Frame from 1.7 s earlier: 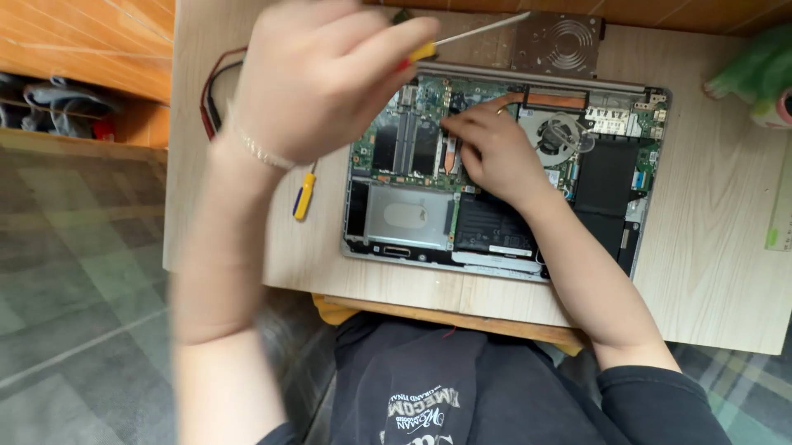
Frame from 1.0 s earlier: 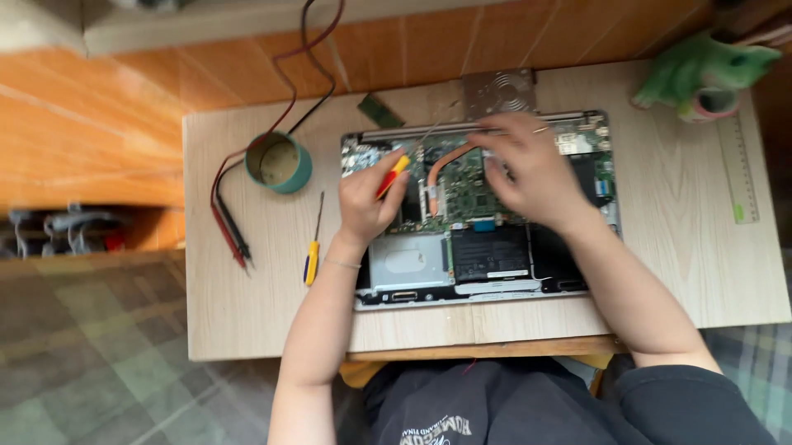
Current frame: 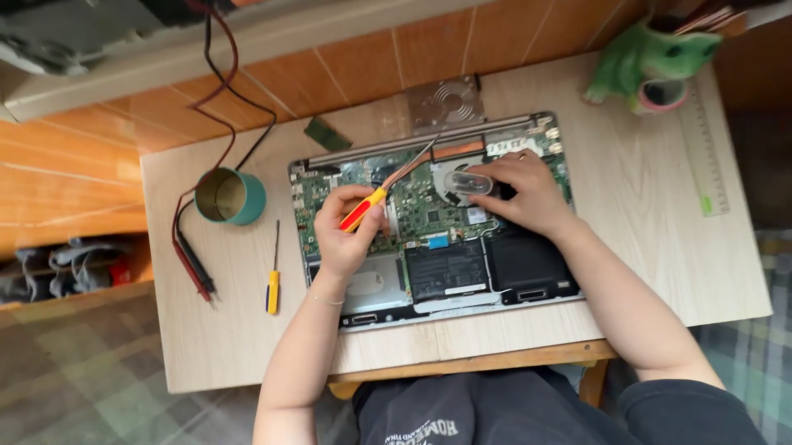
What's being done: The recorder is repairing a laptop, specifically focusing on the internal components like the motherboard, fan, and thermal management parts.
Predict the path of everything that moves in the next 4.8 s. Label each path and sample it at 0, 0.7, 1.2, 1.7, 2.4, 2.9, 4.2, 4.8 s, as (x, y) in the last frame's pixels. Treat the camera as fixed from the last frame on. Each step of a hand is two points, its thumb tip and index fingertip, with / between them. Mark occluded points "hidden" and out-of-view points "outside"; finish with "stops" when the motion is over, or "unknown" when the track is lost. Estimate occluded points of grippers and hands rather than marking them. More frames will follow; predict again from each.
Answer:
red and yellow screwdriver: (382, 192) (412, 227) (416, 226) (411, 224) (397, 219) (324, 261) (331, 276) (337, 276)
left hand: (379, 206)/(371, 191) (414, 233)/(404, 226) (418, 234)/(408, 226) (411, 233)/(402, 225) (393, 225)/(387, 216) (316, 263)/(314, 260) (327, 276)/(322, 278) (335, 278)/(327, 279)
right hand: (474, 198)/(473, 172) (467, 204)/(463, 178) (466, 205)/(462, 178) (466, 206)/(461, 178) (469, 201)/(472, 164) (443, 222)/(429, 213) (386, 248)/(380, 240) (387, 247)/(379, 239)

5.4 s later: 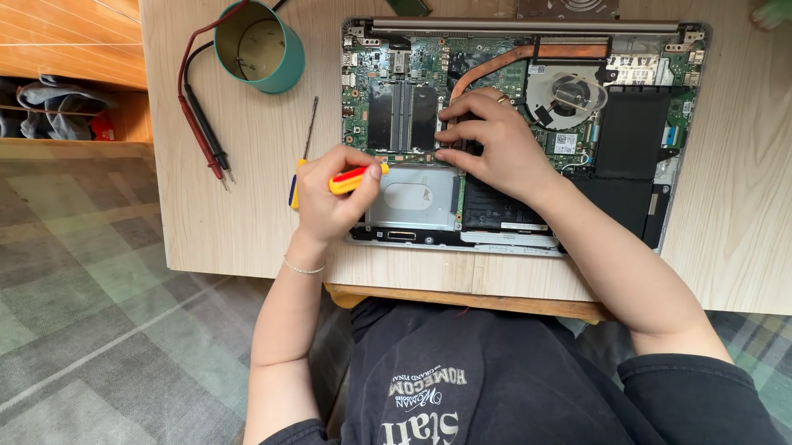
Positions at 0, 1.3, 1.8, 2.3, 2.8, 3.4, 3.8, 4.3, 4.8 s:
red and yellow screwdriver: (382, 168) (350, 161) (374, 176) (370, 175) (369, 180) (390, 168) (399, 165) (407, 163) hidden
left hand: (378, 166)/(370, 169) (333, 154)/(334, 160) (371, 176)/(363, 176) (365, 174)/(357, 176) (367, 179)/(357, 179) (393, 167)/(379, 167) (404, 164)/(389, 164) (417, 164)/(398, 161) (446, 158)/(435, 150)
right hand: (443, 160)/(440, 139) (455, 160)/(445, 150) (451, 173)/(444, 149) (452, 172)/(443, 147) (450, 172)/(444, 151) (460, 156)/(445, 152) stops

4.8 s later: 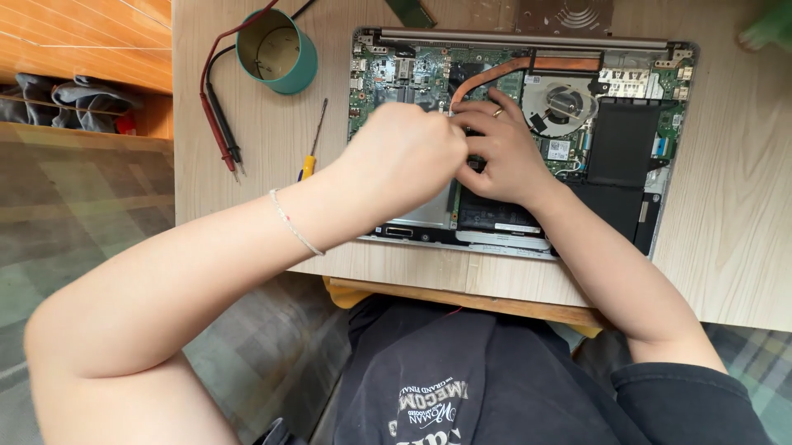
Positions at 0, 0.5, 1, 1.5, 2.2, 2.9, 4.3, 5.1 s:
left hand: (441, 160)/(432, 152) (440, 163)/(445, 147) (447, 164)/(451, 150) (446, 156)/(442, 141) (447, 181)/(441, 170) (422, 179)/(420, 170) (437, 153)/(428, 150) (414, 182)/(404, 176)
right hand: (456, 163)/(451, 152) (452, 162)/(448, 146) (455, 163)/(446, 140) (454, 159)/(447, 142) (458, 160)/(444, 137) (456, 163)/(447, 147) (441, 159)/(448, 148) (471, 152)/(459, 150)

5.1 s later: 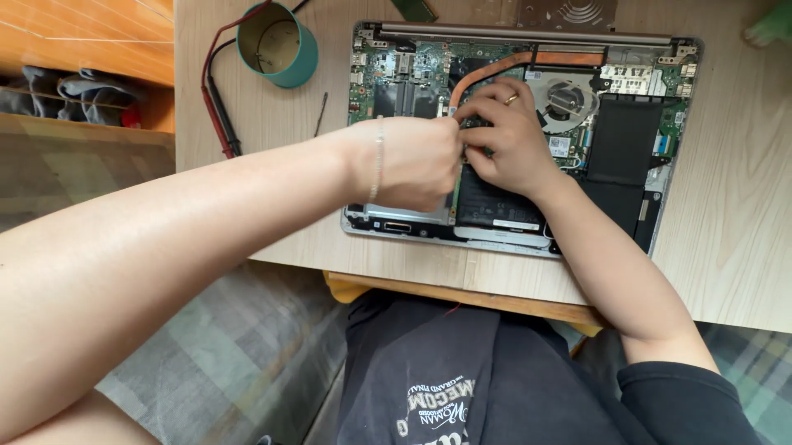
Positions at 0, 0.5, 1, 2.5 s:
red and yellow screwdriver: hidden (378, 136) (404, 113) (485, 133)
small clear plastic container: (573, 99) (573, 99) hidden (553, 116)
left hand: (413, 173)/(402, 168) (346, 154)/(369, 140) (403, 130)/(396, 109) (484, 132)/(474, 128)
right hand: (470, 144)/(458, 142) (461, 158)/(433, 158) (571, 90)/(555, 64) (545, 132)/(561, 100)

